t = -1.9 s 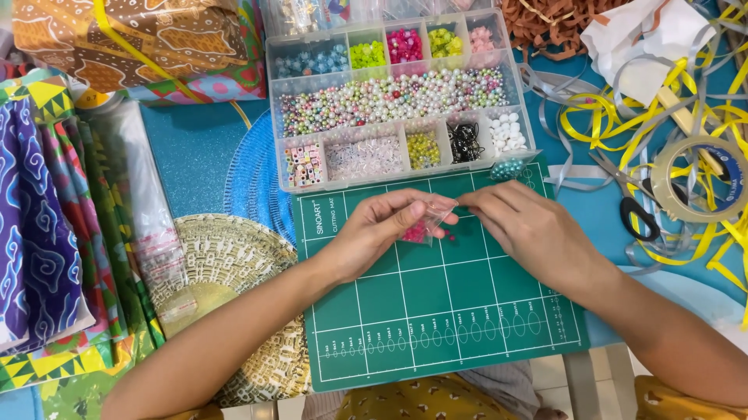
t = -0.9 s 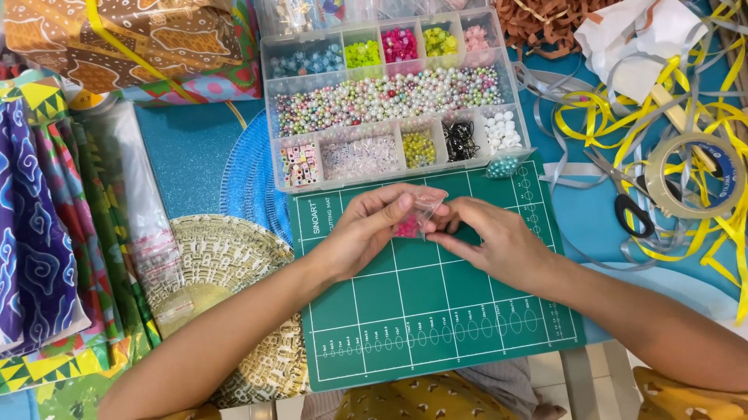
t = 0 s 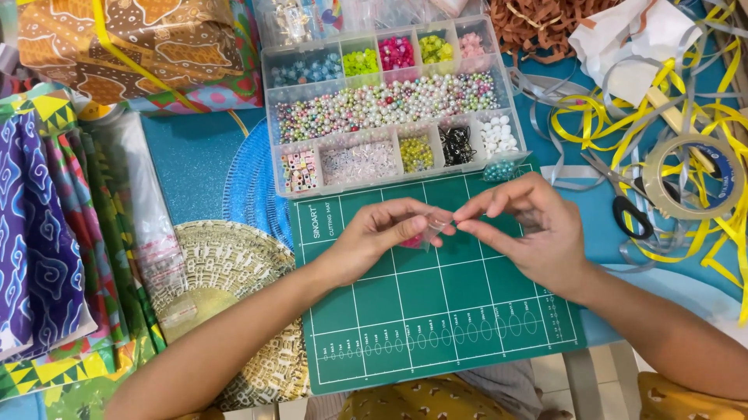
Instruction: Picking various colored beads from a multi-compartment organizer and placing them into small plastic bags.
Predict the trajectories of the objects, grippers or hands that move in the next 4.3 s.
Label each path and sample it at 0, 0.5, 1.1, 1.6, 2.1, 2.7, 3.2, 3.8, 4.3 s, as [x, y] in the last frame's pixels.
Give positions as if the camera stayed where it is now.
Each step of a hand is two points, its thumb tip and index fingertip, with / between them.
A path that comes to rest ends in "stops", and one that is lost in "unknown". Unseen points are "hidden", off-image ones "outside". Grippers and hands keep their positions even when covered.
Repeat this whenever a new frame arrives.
left hand: [425, 218]/[448, 213] [433, 230]/[451, 225] [435, 231]/[453, 224] [435, 232]/[452, 224] [418, 222]/[450, 213] stops
right hand: [464, 229]/[489, 215] [455, 229]/[476, 221] [461, 230]/[473, 223] [457, 232]/[469, 227] [488, 187]/[487, 184] [394, 51]/[413, 63] [389, 53]/[417, 73] [383, 61]/[401, 74] [396, 62]/[398, 62]

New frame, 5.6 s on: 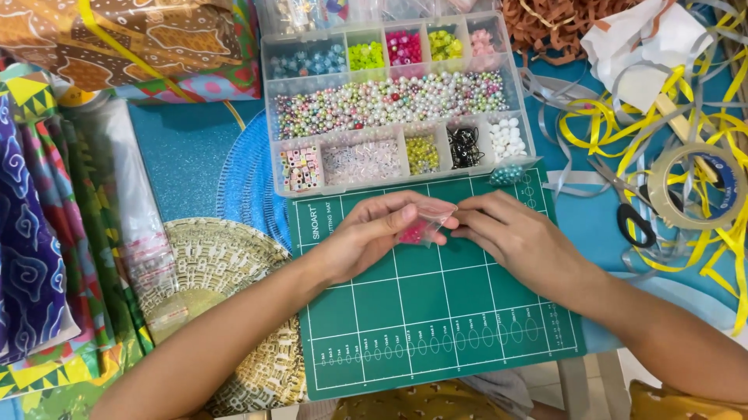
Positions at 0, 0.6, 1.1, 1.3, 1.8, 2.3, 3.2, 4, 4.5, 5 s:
small clear plastic bag of pink beads: [422, 224] [421, 225] [421, 224] [422, 225] [428, 232] [436, 239] [437, 242] [419, 221] stops
left hand: [416, 205]/[450, 206] [414, 207]/[452, 206] [416, 207]/[452, 208] [417, 206]/[453, 208] [430, 223]/[456, 214] [439, 231]/[462, 223] [440, 231]/[465, 229] [411, 202]/[446, 200] [410, 202]/[446, 201] [413, 204]/[449, 205]
right hand: [462, 225]/[457, 223] [462, 225]/[455, 218] [457, 226]/[457, 223] [458, 223]/[459, 224] [474, 211]/[472, 206] [471, 221]/[466, 218] [476, 223]/[481, 209] [432, 264]/[438, 239] [448, 253]/[444, 247] [461, 251]/[457, 247]

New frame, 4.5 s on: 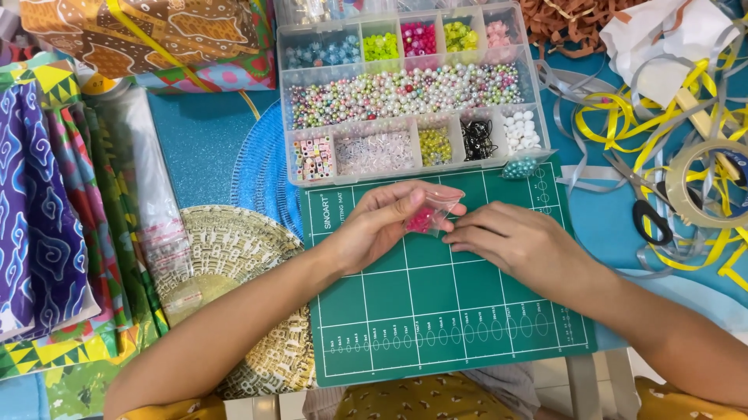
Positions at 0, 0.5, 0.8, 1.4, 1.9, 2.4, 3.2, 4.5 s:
small clear plastic bag of pink beads: [429, 211] [431, 214] [436, 215] [452, 228] [452, 228] [470, 219] [445, 232] [438, 229]
left hand: [422, 191]/[458, 192] [424, 194]/[460, 196] [433, 201]/[464, 200] [448, 231]/[470, 221] [448, 229]/[473, 208] [467, 258]/[485, 218] [446, 213]/[463, 186] [436, 207]/[473, 208]
right hand: [457, 244]/[453, 238] [471, 243]/[467, 239] [476, 221]/[473, 220] [478, 230]/[477, 217] [467, 224]/[471, 214] [497, 217]/[499, 208] [464, 234]/[466, 229] [448, 64]/[447, 48]

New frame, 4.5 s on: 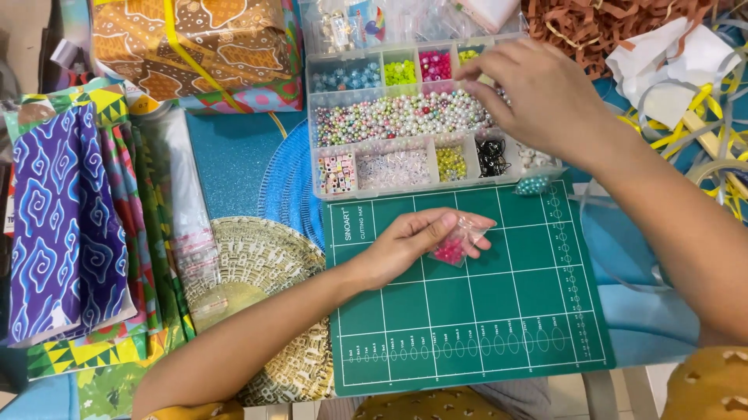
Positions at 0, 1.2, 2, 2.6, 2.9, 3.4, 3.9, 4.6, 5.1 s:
small clear plastic bag of pink beads: [456, 243] [457, 243] [456, 241] [434, 214] [437, 209] [436, 205] [438, 208] [447, 219] [440, 208]
pinch of pink beads: hidden hidden hidden [475, 197] [465, 234] [472, 233] stops
left hand: [455, 221]/[490, 223] [458, 223]/[492, 226] [455, 221]/[490, 222] [427, 196]/[465, 192] [427, 188]/[461, 182] [419, 185]/[455, 182] [426, 184]/[461, 191] [445, 209]/[471, 212] [429, 190]/[464, 193]
right hand: [465, 91]/[463, 76] [436, 65]/[433, 72] [430, 75]/[433, 75] [485, 212]/[478, 196] [485, 234]/[471, 227] [494, 244]/[479, 214] [493, 232]/[478, 204] [478, 199]/[495, 159] [482, 242]/[468, 209]

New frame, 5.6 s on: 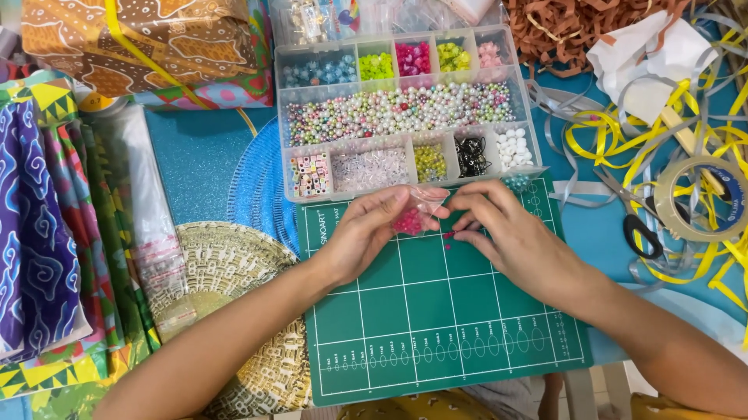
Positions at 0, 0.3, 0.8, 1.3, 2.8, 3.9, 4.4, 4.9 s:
small clear plastic bag of pink beads: [416, 213] [416, 214] [432, 229] [435, 234] [425, 223] [415, 212] [414, 212] [434, 230]
pinch of pink beads: [448, 236] [448, 236] [469, 217] [464, 220] hidden hidden hidden hidden
left hand: [406, 194]/[444, 195] [407, 195]/[444, 196] [430, 221]/[458, 218] [433, 227]/[460, 224] [421, 203]/[453, 206] [403, 187]/[440, 187] [403, 191]/[440, 191] [429, 218]/[456, 217]
right hand: [460, 236]/[449, 210] [462, 235]/[448, 213] [482, 218]/[491, 194] [475, 224]/[475, 206] [477, 209]/[469, 202] [465, 213]/[455, 205] [459, 225]/[447, 226] [471, 221]/[482, 213]

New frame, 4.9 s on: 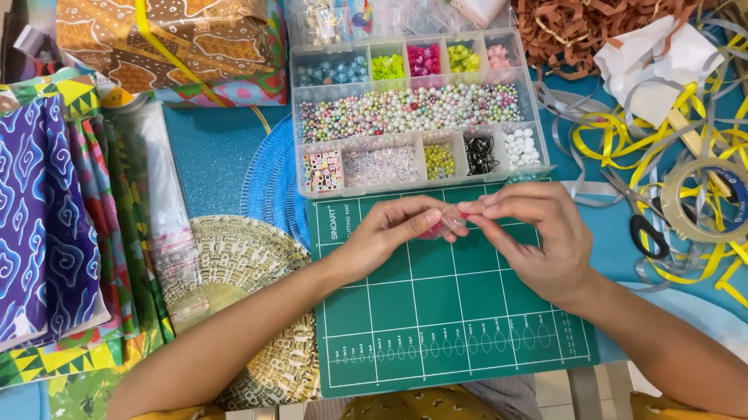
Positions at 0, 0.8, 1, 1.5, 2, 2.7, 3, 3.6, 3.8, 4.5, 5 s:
left hand: [437, 212]/[463, 213] [434, 219]/[459, 230] [434, 218]/[458, 233] [436, 217]/[459, 227] [435, 217]/[459, 234] [436, 215]/[458, 231] [434, 214]/[457, 229] [433, 212]/[457, 226] [425, 201]/[459, 202] [435, 213]/[467, 211] [443, 217]/[473, 218]
right hand: [478, 216]/[489, 207] [444, 46]/[434, 51] [451, 54]/[438, 50] [436, 69]/[430, 54] [438, 66]/[433, 69] [440, 78]/[432, 73] [438, 79]/[431, 72] [430, 62]/[427, 62] [431, 89]/[426, 92] [475, 216]/[466, 204] [474, 220]/[465, 209]

